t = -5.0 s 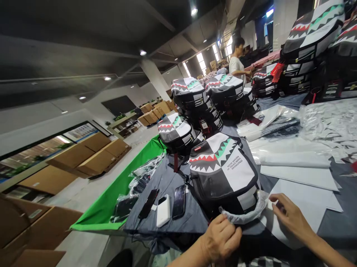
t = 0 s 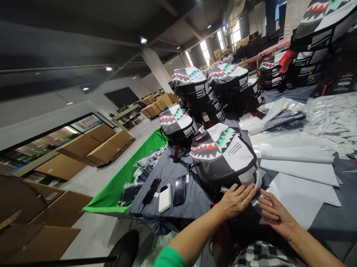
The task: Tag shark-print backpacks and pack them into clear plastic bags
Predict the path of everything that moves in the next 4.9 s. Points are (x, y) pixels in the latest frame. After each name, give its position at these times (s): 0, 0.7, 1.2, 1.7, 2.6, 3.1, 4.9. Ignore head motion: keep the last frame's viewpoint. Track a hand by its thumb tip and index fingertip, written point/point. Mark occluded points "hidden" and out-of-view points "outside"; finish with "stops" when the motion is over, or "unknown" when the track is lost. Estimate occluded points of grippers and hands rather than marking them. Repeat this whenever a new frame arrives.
shark-print backpack: (224, 162) (225, 161) (230, 142) (225, 169) (213, 163) (213, 161) (208, 167)
small translucent plastic bag: (298, 200) (298, 200) (298, 200) (298, 200) (298, 200) (298, 200) (282, 207)
black and red hang tags: (224, 241) (224, 241) (224, 241) (224, 241) (250, 197) (243, 195) (235, 223)
left hand: (247, 199)/(255, 191) (231, 190)/(229, 193) (264, 202)/(253, 187) (209, 224)/(215, 214) (237, 191)/(223, 175) (207, 165)/(204, 163) (288, 240)/(282, 218)
right hand: (261, 190)/(265, 198) (251, 175)/(260, 178) (231, 173)/(235, 162) (213, 226)/(199, 222) (257, 202)/(241, 193) (247, 195)/(240, 191) (289, 187)/(297, 195)

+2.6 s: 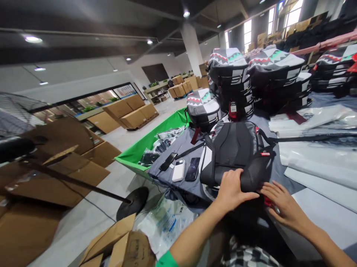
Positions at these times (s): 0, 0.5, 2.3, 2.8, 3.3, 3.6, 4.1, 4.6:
shark-print backpack: (235, 156) (235, 154) (228, 157) stops
small translucent plastic bag: (318, 219) (318, 219) (310, 226) (290, 249) (270, 239) (271, 234) (262, 243) (253, 235)
black and red hang tags: (269, 202) (260, 197) (241, 219) (241, 219) (241, 219) (241, 219) (238, 219) hidden
left hand: (256, 191)/(244, 171) (229, 156)/(225, 153) (300, 260)/(299, 237) (297, 252)/(291, 211) (263, 209)/(259, 210) (268, 225)/(264, 217) (251, 194)/(250, 189) (239, 202)/(243, 207)
right hand: (273, 209)/(258, 195) (264, 199)/(257, 192) (323, 210)/(327, 221) unknown

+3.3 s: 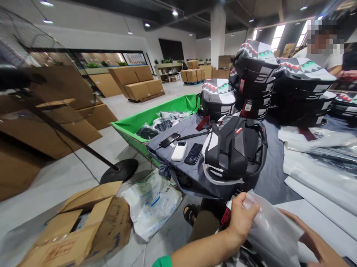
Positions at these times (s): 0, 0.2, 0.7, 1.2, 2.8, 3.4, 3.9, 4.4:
small translucent plastic bag: (272, 230) (275, 226) (267, 231) (257, 222) (247, 208) (246, 214) (244, 207) (234, 206)
black and red hang tags: (228, 213) (228, 213) (228, 210) hidden (251, 214) (251, 217) (248, 211) (240, 211)
left hand: (265, 203)/(258, 204) (266, 219)/(261, 212) (248, 190)/(247, 185) (237, 194)/(241, 198) (243, 189)/(238, 189) (239, 190)/(233, 190) (237, 175)/(235, 178) unknown
right hand: (290, 248)/(271, 216) (275, 220)/(272, 220) (269, 214)/(262, 214) (248, 199)/(257, 206) (242, 183)/(246, 187) (243, 181)/(245, 186) (245, 179)/(249, 179) (236, 189)/(235, 185)

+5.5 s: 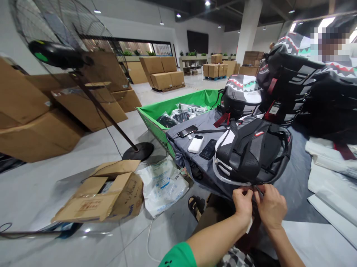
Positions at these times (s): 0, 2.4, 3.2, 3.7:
small translucent plastic bag: (254, 219) (265, 231) (264, 233) (261, 227)
black and red hang tags: (251, 226) (263, 231) (262, 231) (260, 229)
left hand: (253, 189)/(254, 191) (261, 195)/(253, 192) (263, 194)/(257, 191) (265, 196)/(260, 192)

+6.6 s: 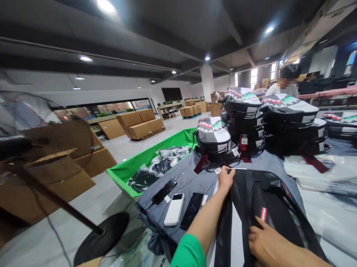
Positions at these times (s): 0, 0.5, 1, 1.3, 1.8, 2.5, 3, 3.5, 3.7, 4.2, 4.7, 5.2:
shark-print backpack: (262, 221) (258, 226) (267, 223) (288, 231) (272, 236) (264, 213) (263, 240) (260, 234) (263, 233) (261, 219) stops
left hand: (232, 170)/(231, 171) (241, 175)/(240, 169) (305, 200)/(309, 198) (298, 187)/(301, 187) unknown

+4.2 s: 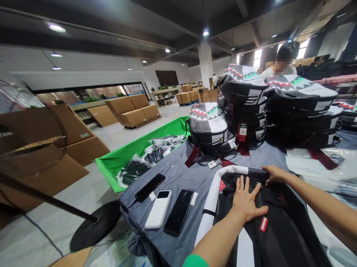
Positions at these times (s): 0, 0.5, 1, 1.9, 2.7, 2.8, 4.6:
shark-print backpack: (257, 221) (257, 221) (259, 221) (257, 221) (263, 247) (265, 256) hidden
left hand: (270, 212)/(260, 185) (268, 209)/(258, 183) (266, 201)/(254, 179) (253, 178)/(246, 166) (265, 265)/(264, 254) (260, 252)/(262, 233) unknown
right hand: (266, 183)/(260, 174) (267, 180)/(265, 176) (251, 174)/(253, 171) (237, 204)/(234, 191) (259, 237)/(248, 227) outside (347, 209)/outside

